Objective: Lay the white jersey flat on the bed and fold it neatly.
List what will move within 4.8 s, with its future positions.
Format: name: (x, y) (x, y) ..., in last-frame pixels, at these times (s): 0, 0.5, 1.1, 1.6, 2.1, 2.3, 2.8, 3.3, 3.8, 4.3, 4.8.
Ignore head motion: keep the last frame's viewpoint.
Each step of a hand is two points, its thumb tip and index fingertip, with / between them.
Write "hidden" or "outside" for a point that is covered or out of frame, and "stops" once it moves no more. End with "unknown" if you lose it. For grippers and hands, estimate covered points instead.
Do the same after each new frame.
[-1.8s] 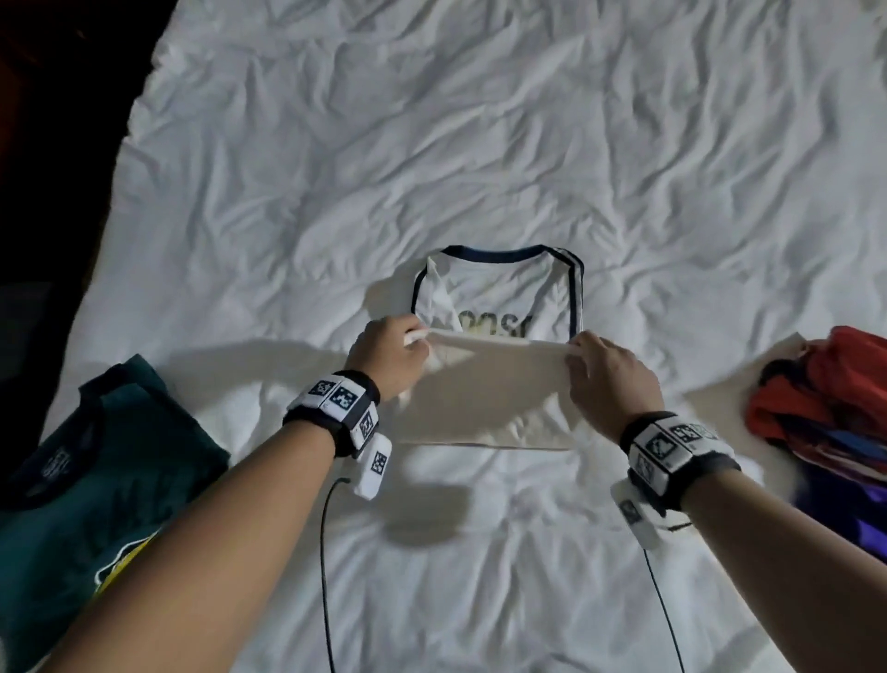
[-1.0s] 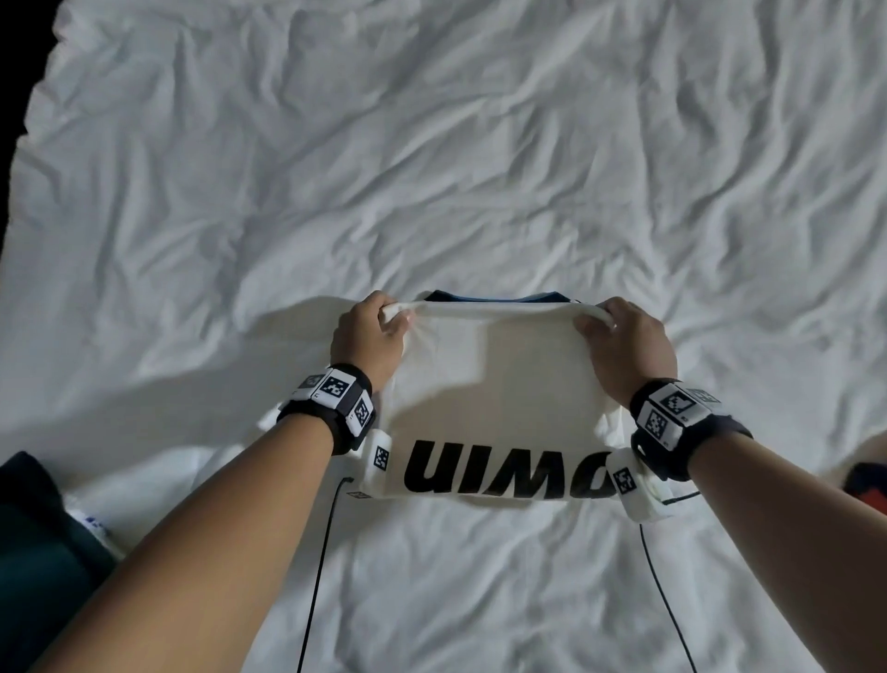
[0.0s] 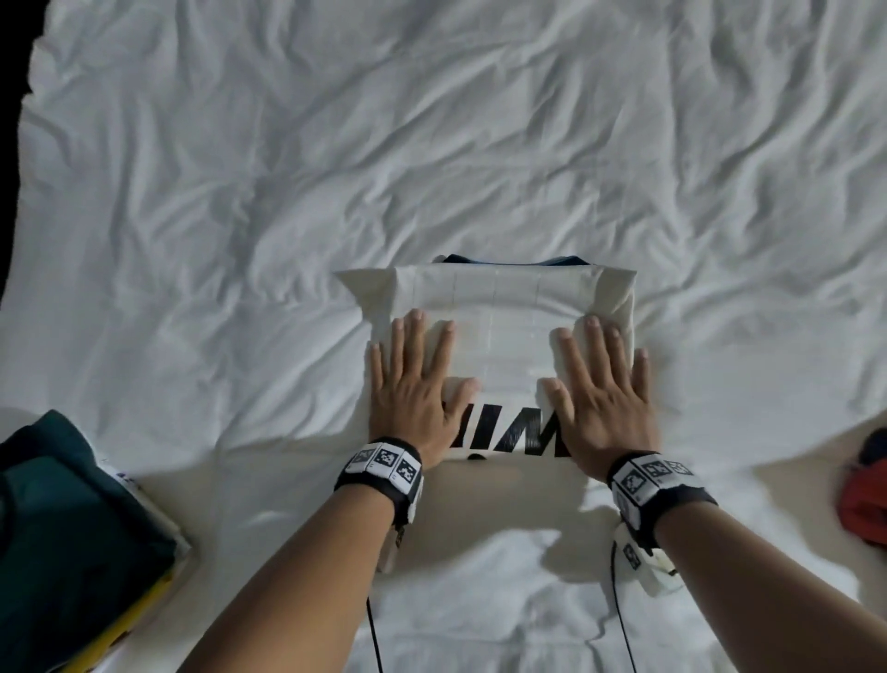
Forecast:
white jersey with navy collar: (510, 358) (507, 358) (509, 358) (503, 340) (515, 331) (592, 316) (634, 264) (470, 348) (472, 369) (470, 370) (466, 372)
left hand: (465, 380)/(444, 324) (476, 333)/(465, 281) (453, 402)/(439, 349) (622, 335)/(577, 350) (615, 344)/(597, 334) (661, 313)/(641, 317) (585, 223)/(573, 235) (358, 318)/(368, 345) (369, 384)/(346, 376) (368, 390)/(371, 411) (349, 392)/(351, 419)
right hand: (556, 378)/(567, 330) (537, 330)/(547, 280) (551, 403)/(568, 354) (587, 402)/(617, 396) (596, 405)/(608, 411) (645, 386)/(658, 381) (560, 371)/(561, 298) (546, 358)/(586, 356) (562, 376)/(586, 367) (579, 387)/(576, 399) (586, 391)/(589, 432)

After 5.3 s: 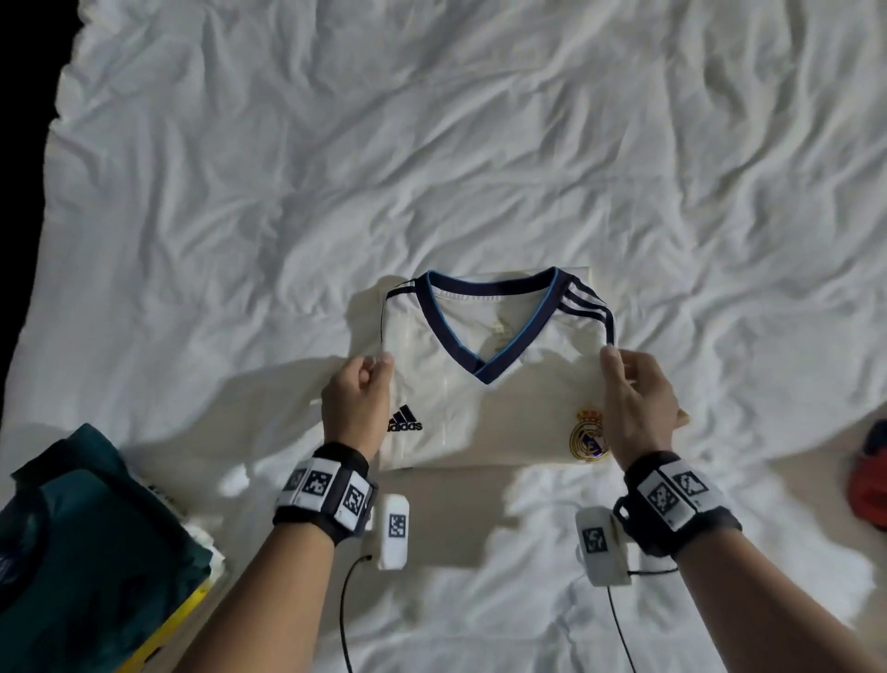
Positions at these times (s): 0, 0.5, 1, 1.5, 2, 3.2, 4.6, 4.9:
white jersey with navy collar: (496, 377) (495, 371) (490, 362) (486, 369) (495, 368) (255, 532) outside outside
left hand: (386, 353)/(385, 379) (407, 304)/(392, 300) (394, 301)/(374, 296) (425, 375)/(404, 329) (456, 391)/(443, 341) (220, 525)/(209, 452) outside outside
right hand: (615, 346)/(607, 361) (583, 293)/(602, 287) (577, 277)/(590, 272) (521, 386)/(535, 336) (522, 393)/(534, 343) (392, 460)/(379, 383) outside (69, 645)/(66, 569)

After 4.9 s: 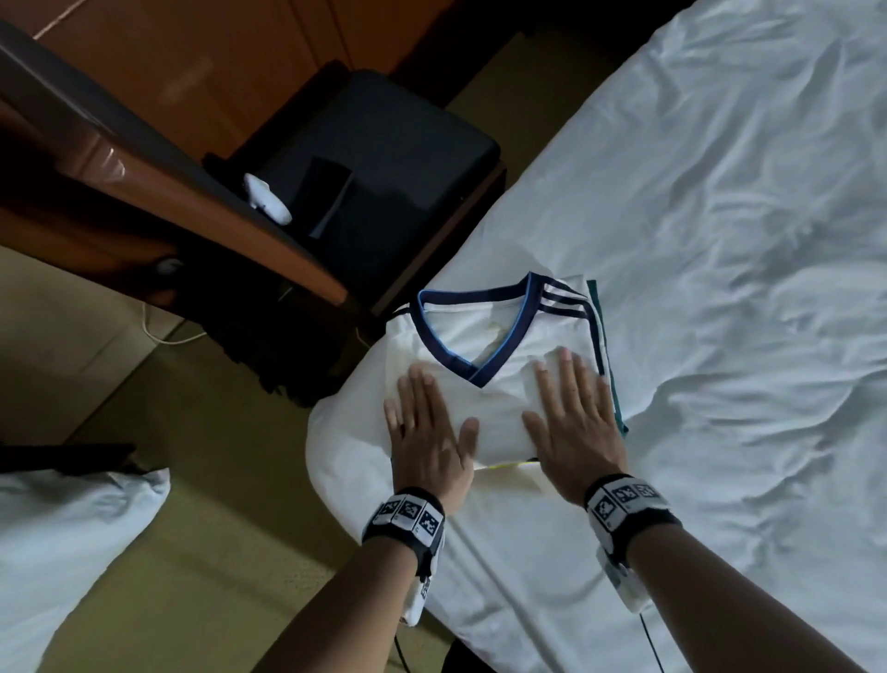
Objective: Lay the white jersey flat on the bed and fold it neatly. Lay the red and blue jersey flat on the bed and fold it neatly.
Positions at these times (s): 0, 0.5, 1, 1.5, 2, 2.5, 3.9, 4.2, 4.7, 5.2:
left hand: (468, 418)/(428, 382) (451, 385)/(425, 342) (811, 419)/(788, 402) unknown
right hand: (529, 413)/(543, 364) (543, 385)/(556, 346) outside/(883, 443) outside outside unknown

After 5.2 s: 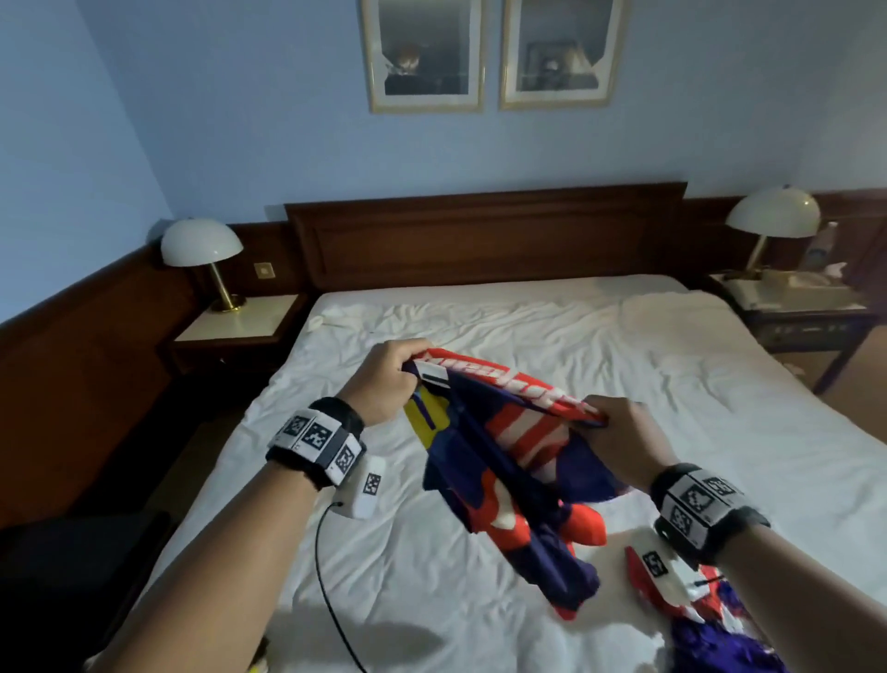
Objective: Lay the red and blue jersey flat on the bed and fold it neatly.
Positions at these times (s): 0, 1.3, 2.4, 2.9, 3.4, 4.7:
red and blue jersey: (513, 458) (527, 548) (504, 567) (486, 566) (476, 560) (421, 573)
left hand: (405, 379)/(441, 369) (514, 425)/(517, 447) (479, 481)/(483, 497) (483, 476)/(483, 489) (453, 457)/(445, 478) (299, 496)/(293, 497)
right hand: (578, 426)/(590, 436) (520, 434)/(518, 433) (504, 477)/(507, 474) (508, 472)/(507, 482) (512, 484)/(521, 495) (589, 467)/(577, 450)

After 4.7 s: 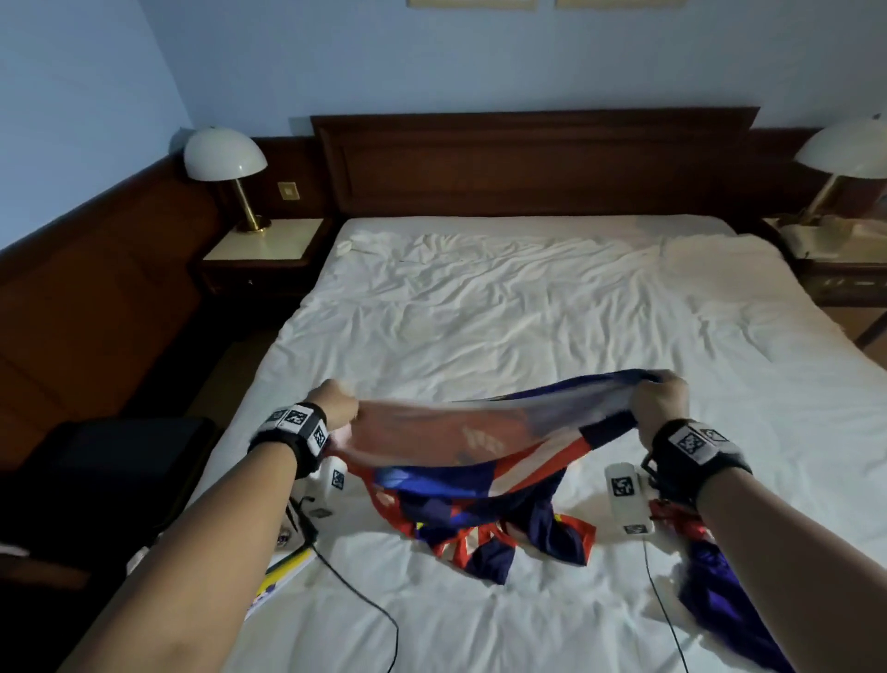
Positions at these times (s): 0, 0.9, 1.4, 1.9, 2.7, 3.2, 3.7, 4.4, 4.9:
red and blue jersey: (478, 479) (468, 522) (473, 438) (498, 273) (502, 345) (492, 486) (488, 502) (492, 508) (492, 508)
left hand: (353, 405)/(346, 406) (310, 495)/(318, 494) (333, 318)/(329, 323) (340, 133)/(339, 137) (347, 363)/(362, 355) (324, 616)/(337, 598) (337, 671)/(342, 662) (356, 628)/(335, 616) (431, 609)/(421, 568)
right hand: (646, 395)/(633, 379) (611, 477)/(607, 476) unknown

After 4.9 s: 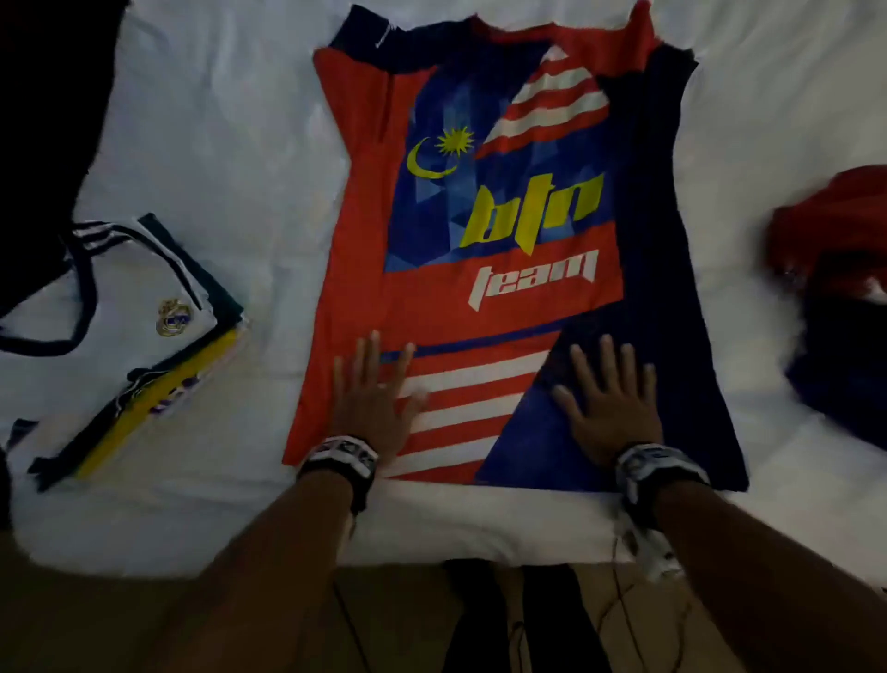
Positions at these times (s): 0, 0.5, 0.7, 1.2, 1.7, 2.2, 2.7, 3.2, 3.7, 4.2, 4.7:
red and blue jersey: (510, 264) (510, 264) (510, 264) (510, 264) (510, 264) (510, 264) (495, 237) (493, 226) (497, 210) (504, 199) (504, 199)
left hand: (422, 393)/(405, 346) (488, 336)/(479, 285) (442, 310)/(425, 266) (484, 242)/(475, 202) (493, 189)/(487, 145) (498, 156)/(495, 111) (589, 138)/(573, 96) (606, 151)/(582, 120) stops
right hand: (561, 391)/(580, 348) (514, 331)/(519, 292) (562, 307)/(581, 269) (526, 249)/(532, 213) (515, 195)/(523, 160) (526, 160)/(537, 125) (676, 72)/(682, 57) (717, 76)/(716, 88) (770, 110)/(771, 126) (683, 93)/(713, 48) (719, 109)/(744, 86)

